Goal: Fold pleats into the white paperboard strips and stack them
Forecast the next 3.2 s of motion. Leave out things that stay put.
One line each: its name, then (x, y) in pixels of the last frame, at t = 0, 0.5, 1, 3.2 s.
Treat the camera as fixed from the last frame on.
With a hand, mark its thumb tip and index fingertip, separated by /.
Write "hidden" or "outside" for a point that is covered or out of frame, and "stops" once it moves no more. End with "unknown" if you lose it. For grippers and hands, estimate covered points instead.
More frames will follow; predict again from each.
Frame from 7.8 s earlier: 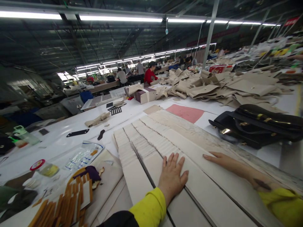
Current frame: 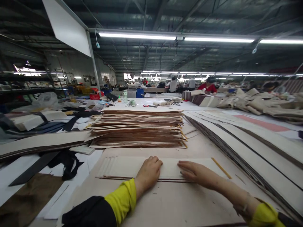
thick bundle of white paperboard strips: hidden (139, 111) (134, 113) (161, 200)
left hand: (161, 166)/(164, 166) (158, 166)/(162, 166) (159, 167)/(160, 167) outside/(191, 223)
right hand: (182, 170)/(178, 163) (159, 109)/(161, 102) (152, 116)/(156, 111) (187, 207)/(184, 195)

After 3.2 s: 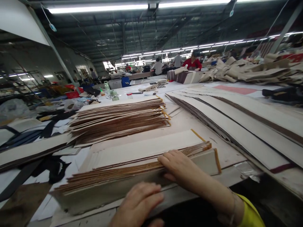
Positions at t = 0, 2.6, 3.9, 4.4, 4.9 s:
thick bundle of white paperboard strips: (140, 177) (145, 181) (167, 202) (165, 218) (154, 168)
left hand: (155, 209)/(163, 187) (66, 205)/(66, 193) (141, 174)/(137, 166) (133, 189)/(139, 173) (97, 182)/(102, 176)

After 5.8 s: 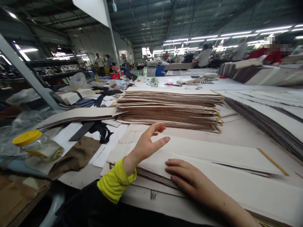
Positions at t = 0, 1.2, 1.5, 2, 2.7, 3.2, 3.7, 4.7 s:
thick bundle of white paperboard strips: (208, 177) (204, 175) (204, 175) (204, 175) (204, 175) (204, 175) (204, 181) (193, 179)
left hand: (167, 140)/(164, 126) (168, 145)/(162, 130) (168, 145)/(163, 130) (172, 153)/(169, 134) (173, 163)/(174, 140) (169, 163)/(175, 143) (134, 146)/(136, 138) (132, 168)/(134, 162)
right hand: (173, 179)/(165, 171) (174, 167)/(166, 153) (170, 164)/(163, 149) (172, 161)/(170, 151) (171, 164)/(166, 157) (168, 167)/(162, 159) (161, 169)/(161, 153) (158, 176)/(158, 154)

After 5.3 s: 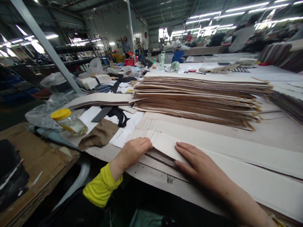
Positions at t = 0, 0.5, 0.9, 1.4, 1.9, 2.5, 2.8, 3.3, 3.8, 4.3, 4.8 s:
thick bundle of white paperboard strips: (225, 172) (223, 172) (221, 172) (224, 173) (222, 172) (222, 172) (223, 173) (227, 174) (230, 177) (226, 174) (225, 174)
left hand: (151, 147)/(152, 147) (142, 149)/(143, 144) (140, 149)/(143, 145) (144, 144)/(148, 139) (145, 147)/(149, 144) (142, 148)/(146, 143) (135, 143)/(141, 140) (139, 138)/(145, 136) (148, 133)/(148, 125) (145, 143)/(144, 132) (136, 138)/(136, 130)
right hand: (178, 162)/(175, 148) (187, 162)/(171, 152) (180, 162)/(170, 151) (175, 162)/(169, 150) (187, 164)/(170, 153) (187, 165)/(171, 155) (185, 165)/(172, 154) (185, 165)/(173, 154) (179, 164)/(172, 150) (191, 167)/(173, 155) (190, 166)/(172, 155)

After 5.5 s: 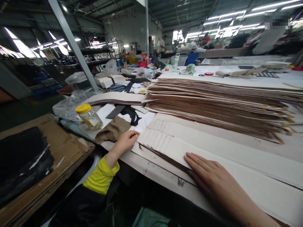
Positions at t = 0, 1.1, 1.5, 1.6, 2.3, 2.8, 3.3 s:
left hand: (137, 135)/(140, 135) (149, 128)/(149, 121) (145, 132)/(145, 126) (145, 134)/(144, 128) (145, 139)/(144, 131) (146, 130)/(146, 129) (149, 128)/(146, 129)
right hand: (194, 172)/(184, 159) (189, 171)/(185, 154) (197, 170)/(185, 155) (200, 171)/(185, 156) (204, 172)/(185, 158) (198, 173)/(186, 159) (196, 173)/(186, 159)

